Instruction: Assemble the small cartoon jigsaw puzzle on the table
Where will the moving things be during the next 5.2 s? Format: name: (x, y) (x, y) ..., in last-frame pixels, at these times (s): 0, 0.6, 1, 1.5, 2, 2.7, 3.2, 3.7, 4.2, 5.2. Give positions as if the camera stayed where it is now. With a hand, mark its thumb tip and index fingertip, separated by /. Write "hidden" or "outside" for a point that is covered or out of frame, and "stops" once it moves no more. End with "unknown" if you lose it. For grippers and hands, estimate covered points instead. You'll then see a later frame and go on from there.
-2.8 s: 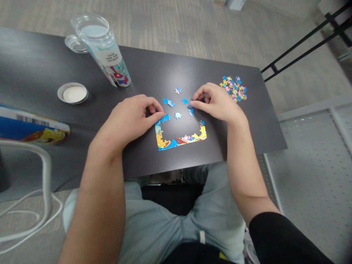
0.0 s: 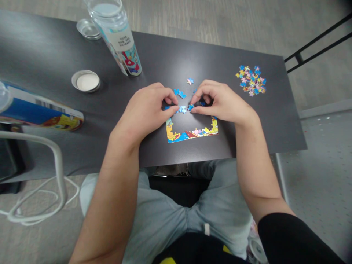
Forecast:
blue puzzle piece: (196, 92) (196, 92) (196, 92) (196, 92) (196, 92) (196, 92) (196, 93) (197, 95) (199, 93) (200, 100)
blue speckled puzzle piece: hidden hidden (204, 105) (201, 104) (206, 101) (195, 107) stops
left hand: (174, 109)/(175, 108) (176, 109)/(178, 109) (175, 110)/(177, 109) (178, 111)/(178, 109) (174, 105)/(183, 97) (179, 108)/(178, 93) (178, 108)/(179, 94) (176, 108)/(177, 95) (177, 107)/(177, 94) (172, 106)/(171, 90)
right hand: (189, 113)/(193, 107) (187, 112)/(190, 106) (201, 111)/(205, 102) (200, 111)/(201, 105) (202, 110)/(205, 103) (194, 113)/(194, 109) (196, 102)/(198, 97) (196, 101)/(195, 97) (197, 98)/(200, 94) (203, 107)/(198, 99)

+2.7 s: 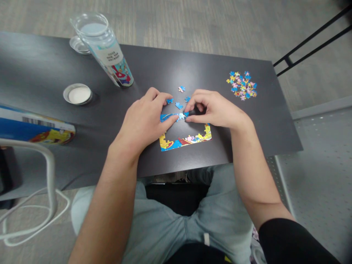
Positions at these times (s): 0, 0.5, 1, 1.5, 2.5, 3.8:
blue puzzle piece: (188, 100) (189, 101) (189, 102) (192, 100) (193, 106) (193, 110)
left hand: (172, 116)/(171, 101) (172, 116)/(172, 102) (169, 116)/(171, 102) (170, 114)/(171, 102) (166, 114)/(164, 98) (167, 109)/(170, 94)
right hand: (187, 120)/(187, 116) (188, 109)/(190, 104) (190, 107)/(187, 104) (191, 105)/(193, 101) (197, 114)/(191, 106) (191, 108)/(200, 108)

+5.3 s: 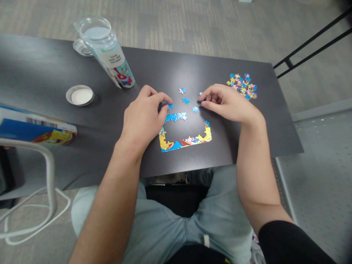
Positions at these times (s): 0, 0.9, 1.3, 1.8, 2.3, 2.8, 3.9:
blue puzzle piece: (195, 109) (192, 112) (188, 115) stops
left hand: (164, 108)/(171, 105) (174, 116)/(172, 106) stops
right hand: (200, 107)/(199, 103) (195, 116)/(193, 111) (192, 121)/(190, 114) (188, 113)/(190, 113) (190, 118)/(193, 115) (189, 119)/(191, 114) (198, 91)/(197, 84)

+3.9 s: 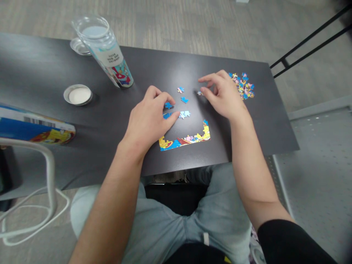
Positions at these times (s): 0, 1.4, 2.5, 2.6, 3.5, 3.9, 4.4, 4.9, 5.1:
pink and blue puzzle piece: (180, 90) (180, 90) (180, 90) (192, 99) (197, 110) (196, 114) stops
white and blue puzzle piece: (200, 93) (197, 108) (190, 115) stops
left hand: (173, 115)/(174, 107) (179, 118)/(182, 114) (179, 118)/(180, 115) (178, 118)/(180, 115) (180, 119)/(186, 118) (180, 120)/(187, 117) (162, 105)/(167, 98) (162, 107)/(168, 103) (169, 110)/(173, 102)
right hand: (196, 90)/(196, 83) (198, 109)/(196, 108) (190, 117)/(189, 112) (191, 108)/(190, 101) (197, 116)/(199, 110) (196, 118)/(196, 112) (188, 104)/(184, 97) (195, 102)/(190, 99) (192, 105)/(190, 102)

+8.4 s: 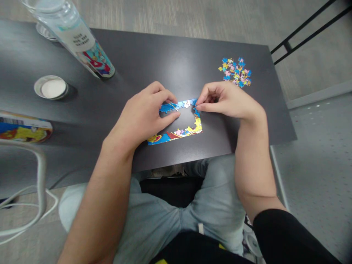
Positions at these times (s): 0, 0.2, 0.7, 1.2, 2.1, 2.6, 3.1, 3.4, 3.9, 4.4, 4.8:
pile of loose puzzle pieces: (235, 72) (235, 72) (235, 72) (235, 72) (235, 72) (235, 72) (235, 72) (235, 72) (235, 72) (225, 66) (209, 77)
left hand: (175, 114)/(175, 107) (174, 114)/(175, 107) (182, 121)/(182, 111) (184, 123)/(184, 113) (182, 122)/(183, 110) (179, 110)/(177, 104) (155, 99)/(156, 102) (157, 123)/(148, 103) (152, 111)/(147, 99) (152, 106)/(147, 97) (153, 103)/(148, 96)
right hand: (190, 116)/(199, 107) (190, 117)/(199, 110) (191, 115)/(202, 109) (192, 117)/(200, 105) (187, 108)/(196, 100) (187, 112)/(198, 101) (189, 105)/(198, 99) (222, 58)/(226, 63) (233, 87)/(245, 71) (210, 79)/(219, 57) (196, 88)/(204, 62)

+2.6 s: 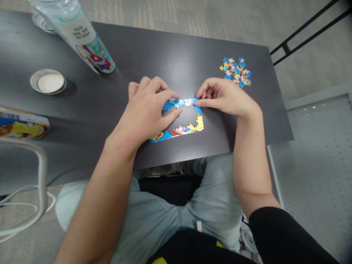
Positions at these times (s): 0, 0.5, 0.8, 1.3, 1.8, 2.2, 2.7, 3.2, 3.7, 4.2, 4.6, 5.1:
pile of loose puzzle pieces: (236, 72) (236, 72) (236, 72) (236, 72) (227, 65) (210, 76) (211, 80) (209, 86) (205, 84) (206, 84) (211, 85) (220, 81)
left hand: (180, 108)/(178, 103) (156, 96)/(157, 99) (158, 120)/(149, 101) (152, 108)/(148, 96) (153, 104)/(147, 95) (154, 101)/(148, 93) (154, 98)/(148, 93) (144, 85)/(139, 87) (131, 76)/(123, 70) (132, 78)/(124, 72) (133, 78)/(125, 76) (152, 77)/(144, 83)
right hand: (188, 110)/(199, 100) (190, 104)/(198, 98) (224, 57)/(227, 62) (233, 87)/(245, 71) (210, 78)/(219, 57) (196, 86)/(205, 61) (208, 64)/(196, 64) (201, 78)/(196, 77) (197, 79)/(197, 78) (201, 76)/(198, 71) (202, 73)/(205, 73) (204, 93)/(203, 90)

